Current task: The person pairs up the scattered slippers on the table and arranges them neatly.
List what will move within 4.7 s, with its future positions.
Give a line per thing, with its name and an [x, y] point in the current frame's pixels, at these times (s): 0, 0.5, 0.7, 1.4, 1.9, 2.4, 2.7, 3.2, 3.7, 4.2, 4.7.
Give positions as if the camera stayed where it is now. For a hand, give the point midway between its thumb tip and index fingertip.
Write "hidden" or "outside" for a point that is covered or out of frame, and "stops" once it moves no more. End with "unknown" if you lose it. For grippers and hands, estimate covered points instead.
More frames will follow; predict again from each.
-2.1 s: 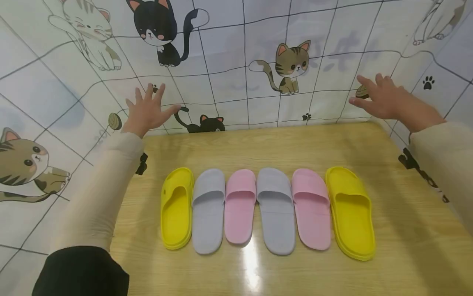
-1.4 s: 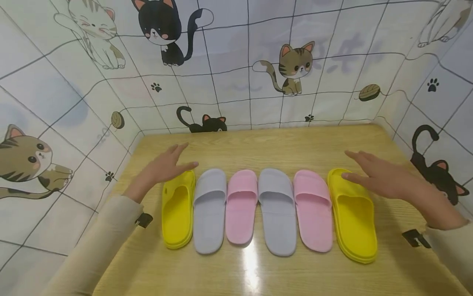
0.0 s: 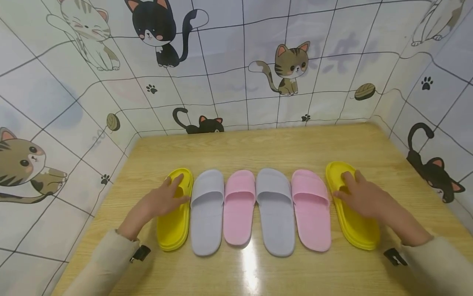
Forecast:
yellow slipper: [353, 205] [354, 187] [354, 180] [348, 159] [346, 150] stops
yellow slipper: [174, 210] [174, 210] [174, 210] [174, 210] [174, 210] [174, 210] [175, 209] [174, 203] [174, 193] [176, 184] [179, 175]
right hand: [341, 185] [344, 169] [344, 163] [339, 144] stops

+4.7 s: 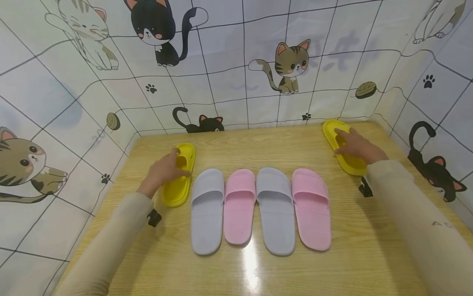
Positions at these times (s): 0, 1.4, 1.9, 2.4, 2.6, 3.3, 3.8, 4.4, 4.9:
yellow slipper: [179, 174] [184, 160] [188, 158] [197, 155] [201, 155] [211, 153] [222, 153] [234, 152] [242, 151]
left hand: [187, 162] [195, 153] [199, 152] [208, 149] [213, 149] [223, 146] [235, 145] [246, 146] [256, 145]

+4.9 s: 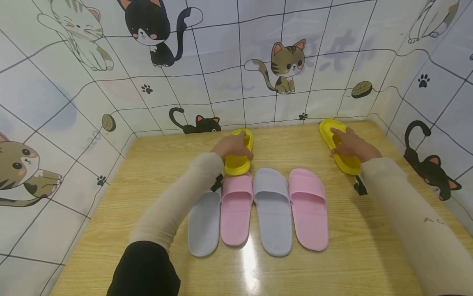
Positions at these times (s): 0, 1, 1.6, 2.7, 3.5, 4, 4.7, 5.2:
yellow slipper: [239, 151] [257, 151] [267, 150] [289, 149] [297, 148] [303, 150] [311, 150] [313, 148]
left hand: [252, 145] [270, 143] [280, 143] [303, 140] [311, 139] [315, 143] [325, 149] [323, 149]

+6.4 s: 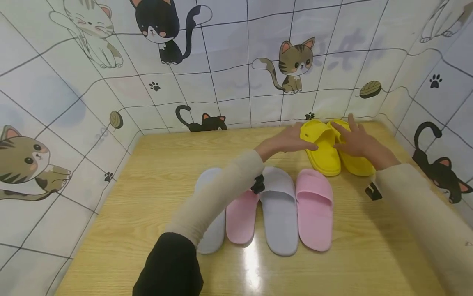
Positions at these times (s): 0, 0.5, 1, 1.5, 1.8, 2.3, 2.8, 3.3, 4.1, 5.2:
pink slipper: [315, 209] [315, 209] [314, 210] [314, 209] [312, 209] [311, 208] [307, 200] [307, 198] [307, 197] [307, 194]
left hand: [313, 134] [265, 146] [259, 181] [257, 186] [254, 188] [251, 186] [249, 181] [251, 187] [250, 203] [250, 202]
right hand: [336, 135] [305, 170] [300, 187] [295, 187] [293, 187] [292, 186] [292, 179] [295, 185] [295, 196] [297, 189]

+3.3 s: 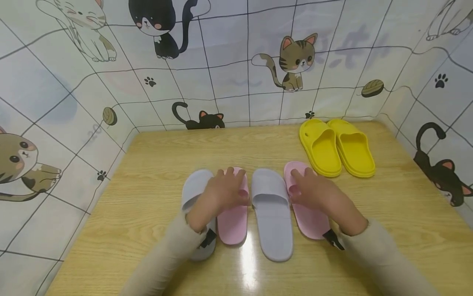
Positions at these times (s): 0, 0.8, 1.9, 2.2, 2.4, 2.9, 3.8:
pink slipper: [307, 200] [307, 199] [307, 195] [307, 194] [307, 194] [307, 193] [303, 186]
pink slipper: [233, 206] [233, 205] [232, 204] [232, 203] [232, 202] [232, 201] [233, 196]
left hand: [249, 188] [249, 204] [248, 203] [248, 197] [247, 188] [250, 197] [248, 189]
right hand: [294, 186] [295, 198] [297, 190] [298, 192] [298, 189] [298, 187] [295, 183]

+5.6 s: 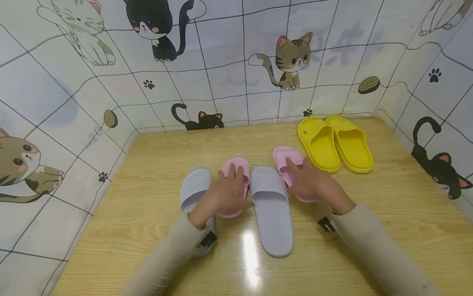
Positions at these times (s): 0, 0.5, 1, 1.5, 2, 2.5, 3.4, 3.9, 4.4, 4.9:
pink slipper: [296, 174] [294, 166] [291, 160] [289, 153] [287, 149] [286, 148] [284, 147] stops
pink slipper: [232, 187] [233, 184] [233, 177] [235, 168] [238, 158] [245, 150] [254, 146] stops
left hand: [250, 185] [250, 182] [250, 177] [250, 170] [252, 161] [259, 152] [269, 147] [271, 145] [274, 140] [237, 166]
right hand: [290, 173] [287, 167] [285, 161] [283, 152] [282, 147] [281, 147] [278, 145] [277, 143] [277, 141] [270, 175]

